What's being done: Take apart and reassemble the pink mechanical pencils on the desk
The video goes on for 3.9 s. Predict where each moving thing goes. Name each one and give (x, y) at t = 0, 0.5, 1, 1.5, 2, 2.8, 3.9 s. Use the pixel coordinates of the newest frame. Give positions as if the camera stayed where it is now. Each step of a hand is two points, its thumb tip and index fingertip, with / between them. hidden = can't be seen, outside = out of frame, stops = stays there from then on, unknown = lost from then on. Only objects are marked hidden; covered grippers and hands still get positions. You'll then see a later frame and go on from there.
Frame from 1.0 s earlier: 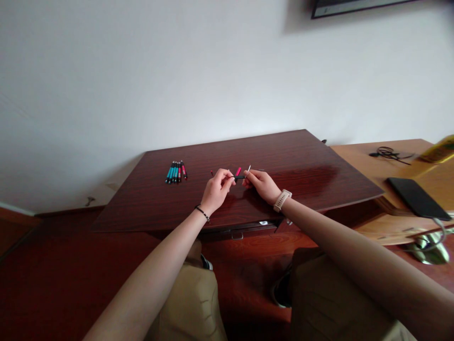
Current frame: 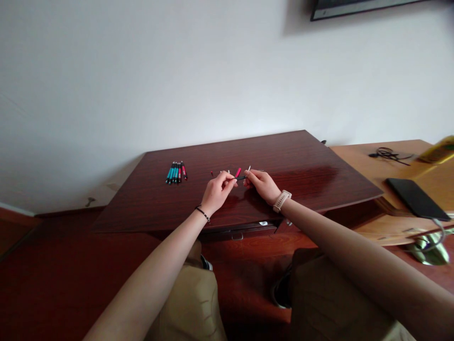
black pencil grip section: (240, 177) (241, 177) (271, 162) (281, 163) stops
left hand: (235, 181)/(234, 183) (242, 188)/(237, 191) (242, 188)/(240, 191) (240, 189)/(239, 192) (241, 189)/(240, 192) (233, 185)/(230, 179) (219, 172)/(222, 164)
right hand: (246, 170)/(247, 184) (241, 181)/(241, 181) (270, 163)/(271, 160) (279, 165)/(281, 162) (276, 167)/(281, 160) (296, 149)/(296, 150) (249, 158)/(246, 150)

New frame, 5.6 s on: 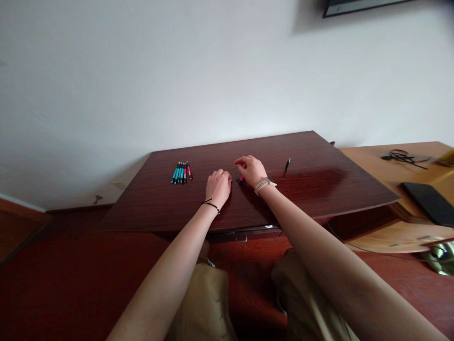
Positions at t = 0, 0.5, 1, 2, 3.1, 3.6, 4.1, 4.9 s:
small silver pencil tip: hidden hidden hidden hidden (252, 187) (247, 187) (243, 186) (241, 182)
right hand: (240, 166)/(236, 165) (249, 167)/(249, 168) (256, 175)/(254, 176) (249, 189)/(253, 184) (254, 187)/(256, 187) (254, 188)/(254, 186) (246, 186)/(243, 185) (243, 184)/(243, 186)

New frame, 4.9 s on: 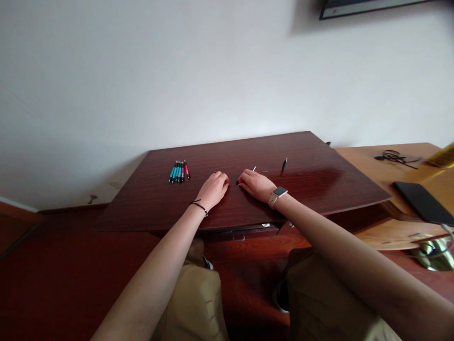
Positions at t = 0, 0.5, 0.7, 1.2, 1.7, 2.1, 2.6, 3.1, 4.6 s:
small silver pencil tip: (238, 181) (237, 178) (237, 177) (236, 177) (236, 177) (234, 178) (235, 176) hidden (249, 166)
left hand: (227, 184)/(228, 186) (233, 181)/(232, 181) (235, 181)/(233, 179) (236, 182)/(234, 181) (236, 180)/(235, 182) (234, 178)/(234, 186) (236, 179)/(235, 183) (236, 178)/(236, 182) (231, 177)/(229, 177)
right hand: (240, 184)/(240, 185) (241, 180)/(242, 180) (241, 180)/(239, 178) (241, 180)/(237, 176) (240, 180)/(237, 174) (240, 181)/(237, 175) (240, 181)/(237, 178) (239, 180)/(238, 180) (250, 167)/(251, 168)

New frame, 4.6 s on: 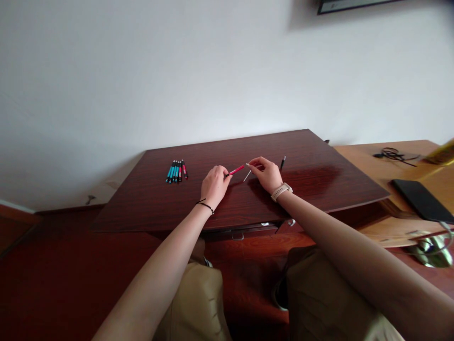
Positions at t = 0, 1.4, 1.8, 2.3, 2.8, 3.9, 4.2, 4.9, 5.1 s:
pink pencil barrel: (236, 170) (233, 170) (230, 172) (231, 173) (216, 165) (207, 167) (210, 168) (214, 175) (217, 177)
thin white lead tube: (248, 175) (248, 175) (248, 175) (248, 175) (243, 177) (237, 176) (240, 181) (241, 171) (246, 169)
left hand: (229, 176)/(227, 176) (229, 178)/(227, 178) (230, 179)/(230, 177) (232, 179)/(231, 177) (219, 169)/(216, 170) (210, 173)/(207, 172) (211, 174)/(209, 173) (215, 178)/(215, 176) (219, 180)/(219, 178)
right hand: (249, 165)/(250, 167) (247, 171)/(243, 160) (242, 182)/(232, 167) (247, 172)/(239, 165) (243, 177)/(245, 179) (246, 176)/(242, 175) (252, 182)/(247, 182) (244, 180)/(245, 180) (235, 176)/(239, 174)

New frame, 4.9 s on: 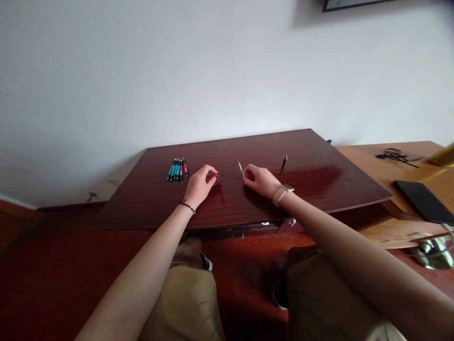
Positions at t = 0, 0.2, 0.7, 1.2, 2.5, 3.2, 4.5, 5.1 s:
pink pencil barrel: (215, 174) (218, 176) (225, 177) (225, 179) (231, 176) (236, 177) (245, 171) (249, 171)
thin white lead tube: (242, 170) (247, 168) (245, 169) (243, 171) (248, 166) (249, 169) (259, 165) (263, 164)
left hand: (216, 177)/(216, 175) (220, 179)/(220, 177) (224, 183)/(224, 181) (225, 184)/(225, 182) (227, 185)/(227, 182) (230, 186)/(231, 183) (240, 174)/(243, 171) (244, 175)/(247, 170)
right hand: (245, 180)/(246, 179) (236, 175)/(240, 173) (233, 176)/(235, 176) (233, 177)/(234, 177) (239, 169)/(234, 169) (247, 161)/(232, 172) (263, 148)/(260, 166) (260, 155)/(265, 164)

